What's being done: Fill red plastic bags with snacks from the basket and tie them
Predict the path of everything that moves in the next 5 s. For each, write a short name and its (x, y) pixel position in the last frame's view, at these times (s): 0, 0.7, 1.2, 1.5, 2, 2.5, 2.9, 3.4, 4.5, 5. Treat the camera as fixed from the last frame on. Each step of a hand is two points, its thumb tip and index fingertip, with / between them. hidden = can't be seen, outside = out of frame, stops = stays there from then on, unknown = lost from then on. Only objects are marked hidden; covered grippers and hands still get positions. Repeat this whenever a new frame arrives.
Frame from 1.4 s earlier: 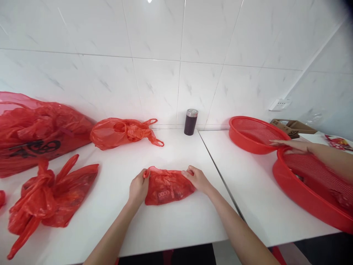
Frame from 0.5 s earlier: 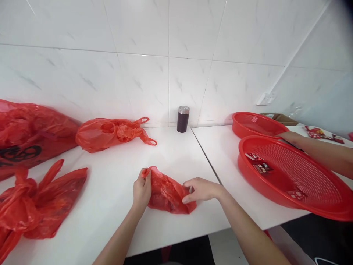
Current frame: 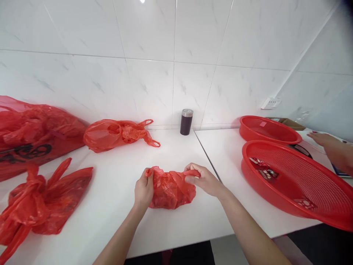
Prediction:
red plastic bag: (171, 189) (173, 189) outside (23, 197) (17, 191) stops
red plastic bag: (134, 132) (134, 132) (134, 132) (134, 132) (132, 133) (176, 161) (175, 172) (175, 176) stops
red bag stuffed with spare bags: (108, 135) (108, 135) (108, 135) (108, 135) (108, 135) (108, 135) (114, 134) (147, 137) (145, 120) (151, 115)
left hand: (151, 170)/(154, 177) (164, 181)/(166, 180) outside (42, 177)/(21, 191) (121, 141)/(123, 132) (170, 152)/(173, 158) (111, 130)/(91, 127) (125, 137)/(123, 138) (136, 87)/(135, 91) (145, 77)/(141, 79)
right hand: (185, 177)/(190, 177) (188, 166)/(191, 173) (188, 170)/(188, 176) (186, 171)/(188, 178) (185, 170)/(188, 177) (194, 162)/(190, 160) (189, 166)/(185, 165) (187, 166)/(191, 158) (188, 166)/(188, 162) (188, 166)/(188, 162)

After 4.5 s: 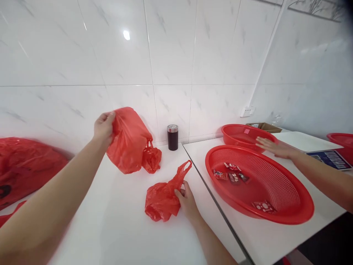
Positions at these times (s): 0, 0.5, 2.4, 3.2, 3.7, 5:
red plastic bag: (163, 200) (163, 200) (157, 197) (150, 214) (157, 242) (178, 258)
red bag stuffed with spare bags: (128, 141) (134, 136) (129, 157) stops
handful of snack packets: (233, 175) (233, 175) (233, 175) (233, 175) (233, 175) (234, 201)
left hand: (115, 112)/(114, 115) (122, 102)/(119, 104) (147, 224)/(148, 217) (112, 224)/(131, 202) (109, 264)/(126, 235) (135, 239)/(143, 223)
right hand: (175, 188)/(176, 182) (175, 187)/(176, 182) (182, 198)/(179, 196) (189, 207)/(182, 189) (203, 239)/(193, 221) (233, 206)/(223, 192)

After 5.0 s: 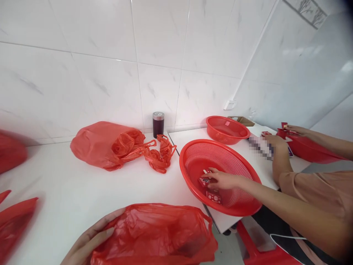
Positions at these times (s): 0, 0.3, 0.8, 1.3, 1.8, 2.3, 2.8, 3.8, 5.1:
red plastic bag: (157, 236) (162, 234) (156, 224) (136, 218) (139, 218) (142, 226) (141, 229) outside (117, 219)
handful of snack packets: (210, 184) (212, 186) (185, 176) (141, 215) (141, 215) (141, 215) (141, 215) hidden hidden
left hand: (114, 226)/(124, 209) (122, 220)/(130, 205) (126, 218)/(129, 195) (100, 230)/(103, 208) (90, 246)/(93, 251) (108, 229)/(101, 221) (96, 243)/(92, 251) (105, 180)/(116, 187) (71, 222)/(83, 226)
right hand: (208, 188)/(201, 177) (212, 196)/(204, 184) (178, 189)/(170, 170) (172, 194)/(165, 180) (176, 189)/(169, 182) (169, 204)/(166, 179) (178, 192)/(170, 180) (45, 201)/(13, 192) (158, 177)/(156, 183)

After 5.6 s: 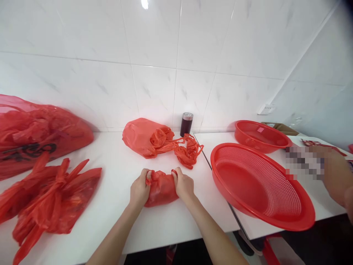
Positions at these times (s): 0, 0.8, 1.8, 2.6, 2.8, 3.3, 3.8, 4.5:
red plastic bag: (162, 188) (160, 184) (89, 193) (101, 191) stops
red plastic bag: (187, 153) (187, 153) (187, 153) (173, 187) (173, 181) (179, 218) (167, 200) (167, 203)
left hand: (149, 172)/(152, 176) (135, 177)/(137, 186) (81, 183)/(78, 177) (152, 176)/(157, 179) (134, 174)/(136, 182) (153, 191)/(150, 209) (120, 179)/(124, 178) (150, 193)/(149, 194)
right hand: (173, 172)/(173, 174) (190, 167)/(186, 168) (183, 166)/(183, 167) (193, 194)/(187, 191) (202, 185)/(198, 184) (169, 213)/(171, 207) (186, 200)/(182, 199) (171, 199)/(169, 198)

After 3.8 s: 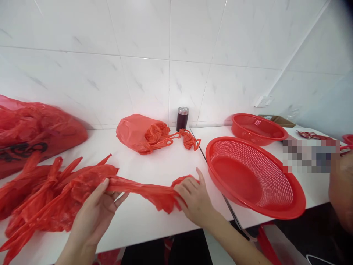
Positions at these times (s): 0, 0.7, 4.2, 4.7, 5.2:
red plastic bag: (160, 195) (158, 199) hidden (177, 221) (172, 209)
handful of snack packets: hidden hidden (234, 185) (229, 180) (226, 176)
large red perforated basket: (255, 177) (255, 177) (237, 169) (231, 163) (231, 163)
left hand: (111, 177)/(115, 175) (139, 190)/(140, 191) unknown
right hand: (179, 195)/(176, 194) (163, 194)/(162, 194) (248, 207)/(248, 200) unknown

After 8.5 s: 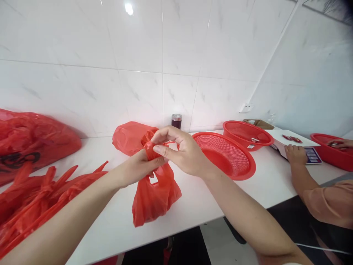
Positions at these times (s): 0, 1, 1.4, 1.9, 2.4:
red plastic bag: (154, 191) (161, 188) (153, 200) (156, 201) (157, 195)
left hand: (169, 155)/(164, 167) (147, 175)/(158, 170) (134, 189)/(135, 202) (146, 184)/(148, 186) (141, 183)/(143, 185)
right hand: (158, 147)/(156, 145) (161, 168)/(154, 166) (185, 173)/(182, 177) (165, 190)/(164, 188) (173, 189)/(170, 189)

